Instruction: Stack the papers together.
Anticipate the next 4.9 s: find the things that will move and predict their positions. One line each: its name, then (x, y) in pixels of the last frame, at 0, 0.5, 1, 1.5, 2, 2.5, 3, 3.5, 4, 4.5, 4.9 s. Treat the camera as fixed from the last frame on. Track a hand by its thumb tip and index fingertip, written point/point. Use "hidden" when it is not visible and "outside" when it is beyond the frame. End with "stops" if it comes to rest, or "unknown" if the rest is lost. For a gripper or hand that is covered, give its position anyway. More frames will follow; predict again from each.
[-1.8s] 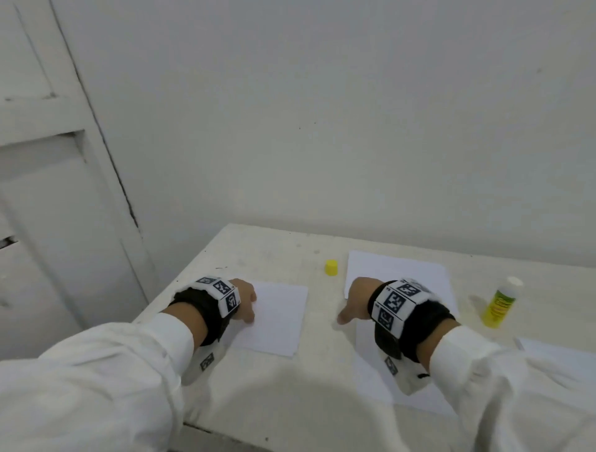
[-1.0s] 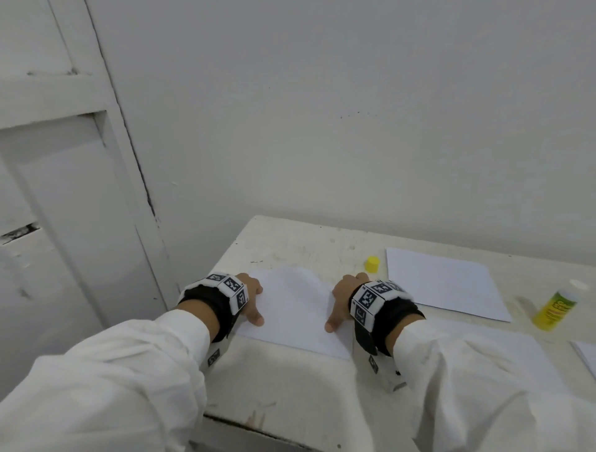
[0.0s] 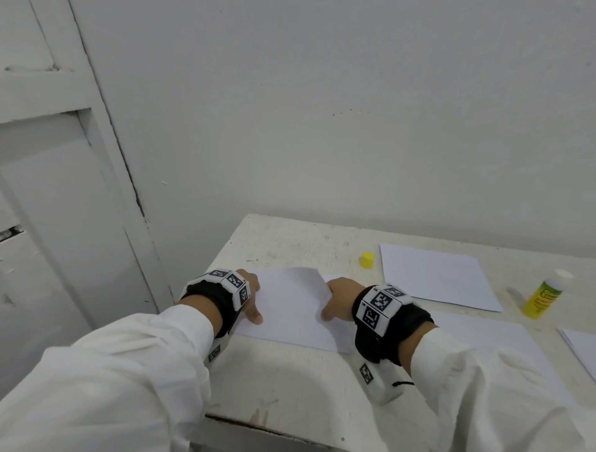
white paper sheet: (287, 308) (286, 311) (285, 301) (288, 304) (294, 303) (297, 298) (294, 307) (335, 304) (546, 363) (579, 391) (580, 392)
left hand: (260, 321)/(252, 283) (260, 289)/(262, 264) (242, 292)/(227, 289) (247, 299)/(237, 289) (265, 311)/(243, 301) (267, 296)/(266, 295) (260, 308)/(262, 307) (276, 302)/(270, 301) (411, 349)/(417, 336) (423, 367)/(427, 357) (424, 371)/(423, 356)
right hand: (323, 315)/(322, 295) (335, 319)/(314, 304) (334, 312)/(332, 304) (328, 316)/(331, 306) (329, 319)/(337, 310) (329, 318)/(339, 304) (336, 319)/(342, 313) (373, 311)/(373, 308) (539, 386)/(535, 365) (546, 395)/(555, 393) (548, 395)/(556, 393)

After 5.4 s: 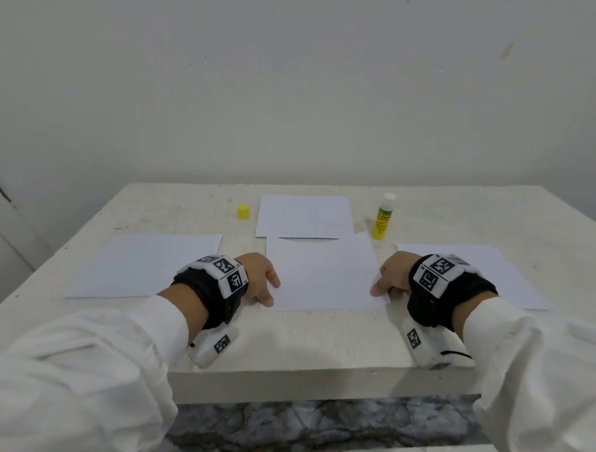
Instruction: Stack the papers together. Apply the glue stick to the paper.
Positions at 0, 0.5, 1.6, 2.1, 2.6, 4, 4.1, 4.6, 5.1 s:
white paper sheet: (323, 272) (339, 274) (352, 253) (352, 253) (352, 253) (334, 274) (329, 272) (307, 205) (305, 208)
left hand: (273, 301)/(276, 284) (270, 302)/(275, 286) (269, 304)/(271, 248) (342, 308)/(330, 249) (276, 310)/(278, 243) (277, 280)/(287, 248) (273, 269)/(284, 255) (273, 222)/(271, 209) (281, 242)/(267, 221)
right hand: (372, 295)/(384, 293) (376, 298)/(383, 289) (337, 307)/(330, 245) (355, 310)/(350, 251) (368, 313)/(342, 245) (379, 309)/(359, 257) (365, 297)/(361, 261) (332, 227)/(344, 222) (326, 246)/(337, 233)

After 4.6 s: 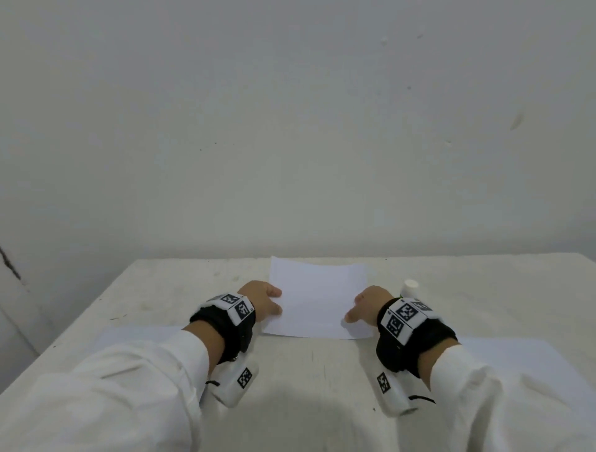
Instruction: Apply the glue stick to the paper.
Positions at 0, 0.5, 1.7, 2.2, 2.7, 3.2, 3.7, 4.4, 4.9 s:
white paper sheet: (517, 368) (517, 368) (517, 368) (504, 379) (539, 388) (407, 387) (313, 392) stops
yellow glue stick: (409, 291) (409, 291) (409, 291) (409, 291) (409, 291) (409, 291) (406, 302) (310, 312) (276, 323)
left hand: (280, 310)/(278, 291) (290, 331)/(274, 302) (474, 402)/(447, 322) (472, 394)/(483, 377) (476, 399)/(484, 394) (353, 387)/(350, 362) (276, 407)/(283, 366) (282, 407)/(286, 361) (276, 418)/(278, 358)
right hand: (346, 315)/(360, 306) (340, 334)/(353, 315) (509, 415)/(533, 408) (509, 423)/(520, 385) outside/(505, 419) (508, 386)/(511, 374) (402, 314)/(416, 310) (300, 318)/(315, 306) (263, 322)/(279, 308)

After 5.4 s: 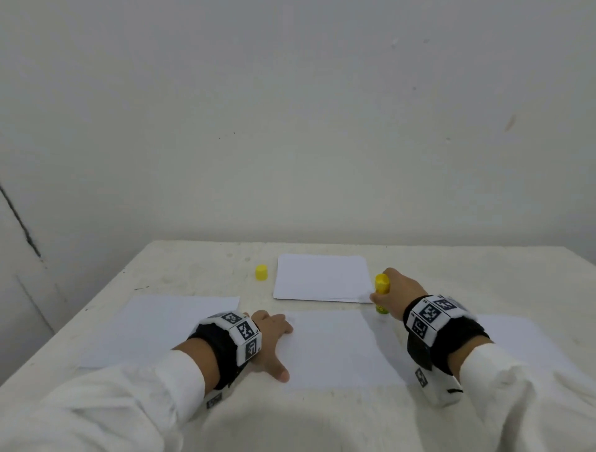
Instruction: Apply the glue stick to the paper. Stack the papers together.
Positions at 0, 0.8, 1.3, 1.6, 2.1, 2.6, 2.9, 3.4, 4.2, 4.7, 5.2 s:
yellow glue stick: (382, 294) (290, 334) (383, 347) (399, 308) (384, 292) (407, 328) (420, 311) (402, 282) stops
left hand: (286, 376)/(289, 323) (288, 370)/(278, 320) (281, 379)/(288, 312) (282, 383)/(287, 315) (354, 364)/(351, 306) (361, 368)/(350, 314) (360, 365)/(352, 312) (360, 371)/(355, 327) (323, 337)/(319, 299) (135, 350)/(141, 310) (130, 357)/(141, 316)
right hand: (373, 293)/(383, 285) (275, 337)/(290, 329) (371, 351)/(379, 341) (384, 306)/(400, 304) (372, 291)/(385, 287) (391, 327)/(407, 324) (420, 321)/(428, 313) (399, 288)/(404, 278) (342, 319)/(358, 319) (200, 340)/(236, 309) (190, 335)/(212, 313)

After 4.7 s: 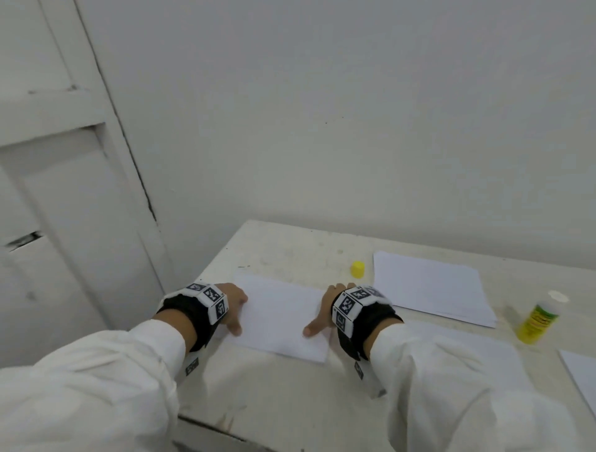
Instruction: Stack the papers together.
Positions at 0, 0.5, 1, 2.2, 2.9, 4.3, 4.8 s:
white paper sheet: (277, 317) (267, 315) (265, 312) (432, 349) (465, 374) (462, 373) (467, 376)
left hand: (241, 327)/(243, 290) (237, 333)/(243, 294) (239, 330)/(242, 286) (365, 347)/(373, 323) (383, 379)/(393, 365) stops
right hand: (301, 332)/(330, 305) (290, 325)/(308, 305) (297, 327)/(304, 322) (480, 380)/(488, 371) (506, 404)/(515, 397) (505, 408)/(511, 395) (527, 413)/(542, 405)

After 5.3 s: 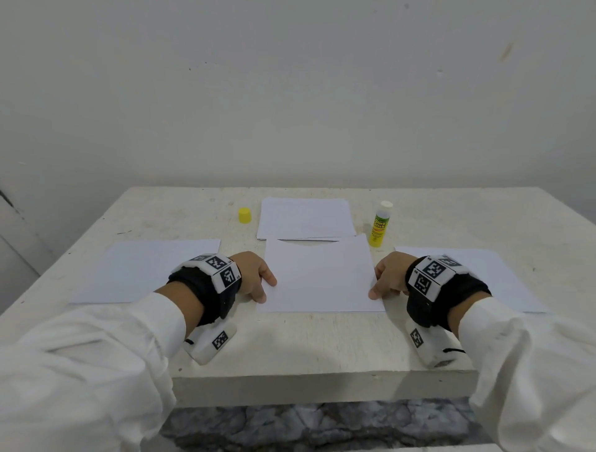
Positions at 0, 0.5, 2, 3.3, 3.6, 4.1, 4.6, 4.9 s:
white paper sheet: (319, 274) (323, 278) (323, 278) (323, 278) (320, 275) (315, 237) (305, 212) (305, 210)
left hand: (263, 299)/(273, 283) (265, 298)/(270, 261) (320, 312)/(312, 250) (276, 306)/(274, 240) (280, 283)/(273, 233) (257, 247)/(267, 236) (287, 243)/(271, 217) (285, 246)/(269, 208)
right hand: (371, 297)/(377, 287) (364, 298)/(373, 262) (356, 305)/(354, 250) (364, 307)/(354, 248) (365, 311)/(348, 252) (347, 249)/(349, 255) (322, 249)/(336, 222) (333, 246)/(336, 231)

